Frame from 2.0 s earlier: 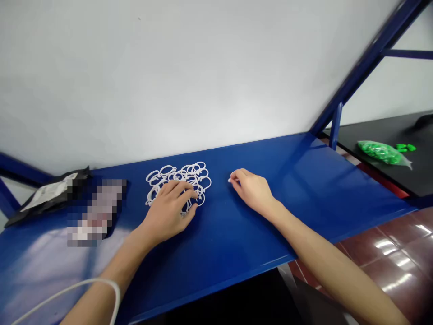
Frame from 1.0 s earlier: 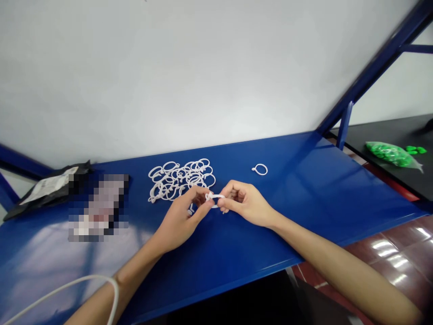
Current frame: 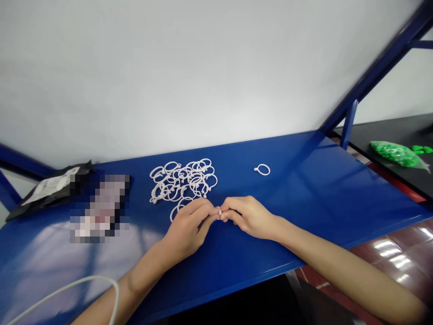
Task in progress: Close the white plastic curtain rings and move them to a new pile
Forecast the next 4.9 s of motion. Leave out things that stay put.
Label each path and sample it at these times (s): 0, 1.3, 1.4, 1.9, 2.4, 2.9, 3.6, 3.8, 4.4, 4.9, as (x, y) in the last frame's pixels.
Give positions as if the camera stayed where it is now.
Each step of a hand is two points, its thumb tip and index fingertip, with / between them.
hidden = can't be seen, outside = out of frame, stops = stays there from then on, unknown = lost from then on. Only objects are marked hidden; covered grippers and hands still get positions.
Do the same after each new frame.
white plastic curtain ring: (221, 213) (258, 166) stops
white plastic curtain ring: hidden (219, 202) (221, 202) (219, 205) (218, 212) (216, 203) (249, 167) stops
white plastic curtain ring: hidden hidden hidden hidden hidden hidden hidden (202, 202) (215, 208) (219, 212)
left hand: (215, 213)/(217, 218) (211, 204)/(215, 205) (212, 205)/(215, 204) (212, 205)/(215, 204) (207, 210)/(220, 215) (212, 204)/(218, 205) (199, 211)/(206, 204) (200, 206)/(209, 201) (207, 204)/(209, 194) (214, 208)/(214, 208)
right hand: (223, 212)/(222, 220) (221, 207)/(216, 198) (220, 207)/(216, 201) (219, 206)/(218, 207) (223, 210)/(221, 218) (220, 203)/(218, 204) (240, 177)/(241, 172) (222, 200)/(219, 189) (216, 200)/(212, 203) (217, 198)/(213, 203)

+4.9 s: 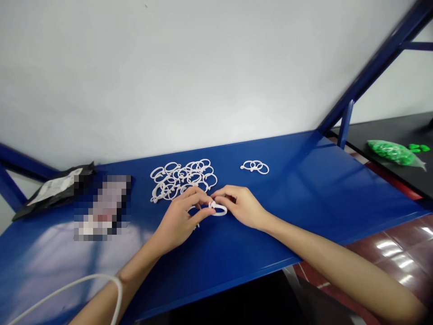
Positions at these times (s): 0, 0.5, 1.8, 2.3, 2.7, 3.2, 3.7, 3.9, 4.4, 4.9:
white plastic curtain ring: (218, 209) (214, 200) (251, 169) stops
white plastic curtain ring: (194, 215) (194, 215) hidden (211, 214) (214, 198) (216, 206) (216, 210) (227, 184) (253, 173) (264, 179)
white plastic curtain ring: hidden hidden (211, 180) (211, 180) (211, 180) (211, 180) (211, 180) (211, 180) (211, 184) (216, 188)
left hand: (213, 206)/(213, 206) (210, 200)/(212, 200) (208, 218)/(217, 216) (212, 208)/(214, 200) (206, 199)/(206, 197) (211, 205)/(212, 208) (210, 206)/(213, 214) (213, 197)/(213, 186) (206, 191)/(209, 187) (208, 194)/(210, 189)
right hand: (217, 197)/(213, 202) (214, 202)/(212, 203) (249, 171)/(252, 167) (215, 210)/(215, 209) (220, 196)/(222, 194) (217, 207)/(214, 208) (216, 212)/(219, 214) (222, 190)/(226, 190) (246, 171)/(249, 168) (218, 196)/(219, 194)

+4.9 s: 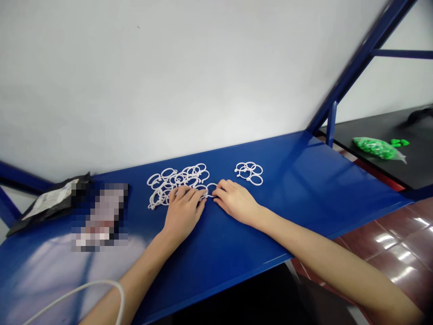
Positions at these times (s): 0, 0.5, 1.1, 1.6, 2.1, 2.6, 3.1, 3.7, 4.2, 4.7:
white plastic curtain ring: (211, 190) (206, 194) (210, 212) (230, 177) (250, 171) hidden hidden hidden hidden hidden
white plastic curtain ring: hidden hidden (205, 192) (205, 192) (210, 195) (211, 210) (212, 202) (213, 214) (236, 171) hidden
white plastic curtain ring: hidden hidden (191, 195) (191, 195) (191, 195) (191, 195) (191, 195) (191, 195) (191, 197) (210, 203)
left hand: (204, 197)/(206, 192) (205, 200)/(212, 195) (203, 211)/(213, 211) (206, 203)/(205, 189) (206, 204)/(206, 202) (212, 209)/(211, 210) (208, 205)/(208, 204) (204, 212)/(210, 222) (199, 199)/(195, 197) (205, 208)/(206, 212)
right hand: (215, 199)/(215, 197) (213, 202)/(213, 203) (214, 213)/(210, 217) (226, 182)/(228, 185) (244, 168)/(246, 170) (213, 208)/(212, 206) (216, 203)/(212, 203) (219, 211)/(214, 217) (232, 176)/(234, 177) (219, 198)/(212, 192)

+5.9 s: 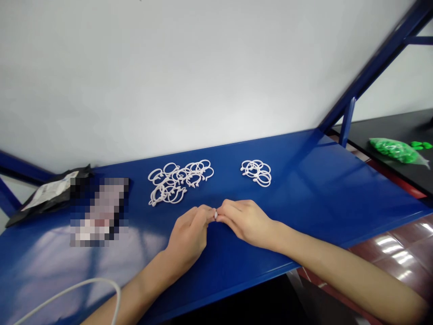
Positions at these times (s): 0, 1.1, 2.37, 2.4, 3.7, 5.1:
white plastic curtain ring: (194, 179) (195, 188) (217, 215) (217, 215) hidden hidden
white plastic curtain ring: hidden hidden (208, 173) (208, 173) (218, 201) (254, 170)
left hand: (206, 214)/(215, 220) (199, 194)/(200, 193) (212, 213)/(220, 216) (212, 213)/(221, 217) (211, 200)/(210, 195) (212, 202)/(211, 200)
right hand: (218, 217)/(218, 220) (224, 199)/(222, 188) (219, 215)/(220, 220) (219, 216)/(220, 220) (217, 203)/(217, 204) (250, 167)/(251, 167)

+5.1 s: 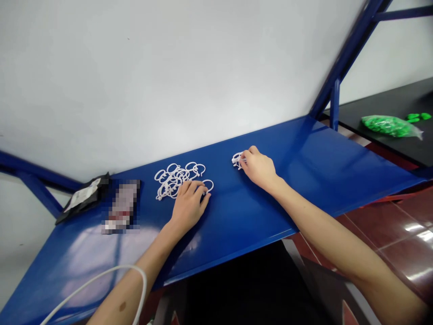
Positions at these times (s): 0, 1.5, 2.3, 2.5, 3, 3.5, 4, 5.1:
white plastic curtain ring: (207, 186) (214, 196) (213, 195) (226, 168) (240, 160) hidden hidden hidden
white plastic curtain ring: hidden (200, 169) (200, 169) (200, 169) (208, 175) (209, 182) (213, 187) (220, 193)
left hand: (209, 192)/(208, 191) (208, 194)/(209, 196) (209, 196)/(211, 199) (209, 183)/(209, 174) (206, 178)/(207, 179) (211, 185)/(209, 188) (215, 192)/(218, 190) (216, 192)/(220, 196)
right hand: (240, 159)/(242, 158) (212, 192)/(213, 196) (214, 195)/(213, 198) (223, 171)/(225, 172) (235, 160)/(237, 160) (230, 187)/(229, 189) (226, 193)/(224, 192) (220, 192)/(222, 196)

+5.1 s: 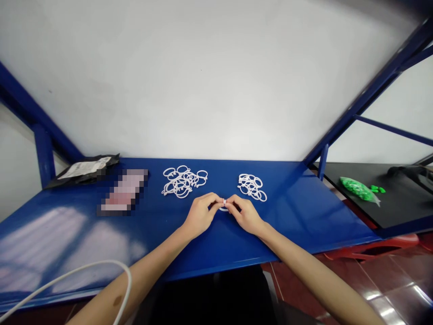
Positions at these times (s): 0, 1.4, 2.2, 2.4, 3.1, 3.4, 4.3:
white plastic curtain ring: (224, 205) (264, 195) (264, 195) (264, 195) (264, 195) (264, 195) hidden
white plastic curtain ring: hidden (233, 205) (218, 190) (220, 192) (221, 199) (220, 202) (244, 184)
left hand: (222, 202)/(224, 207) (220, 197)/(220, 201) (216, 195)/(220, 195) (217, 192)/(221, 195) (218, 194)/(220, 195) (215, 199)/(218, 204) (212, 199)/(211, 203)
right hand: (226, 204)/(225, 208) (224, 193)/(223, 195) (228, 191)/(225, 187) (230, 185)/(225, 186) (222, 196)/(222, 198) (223, 201)/(221, 205) (240, 184)/(237, 182)

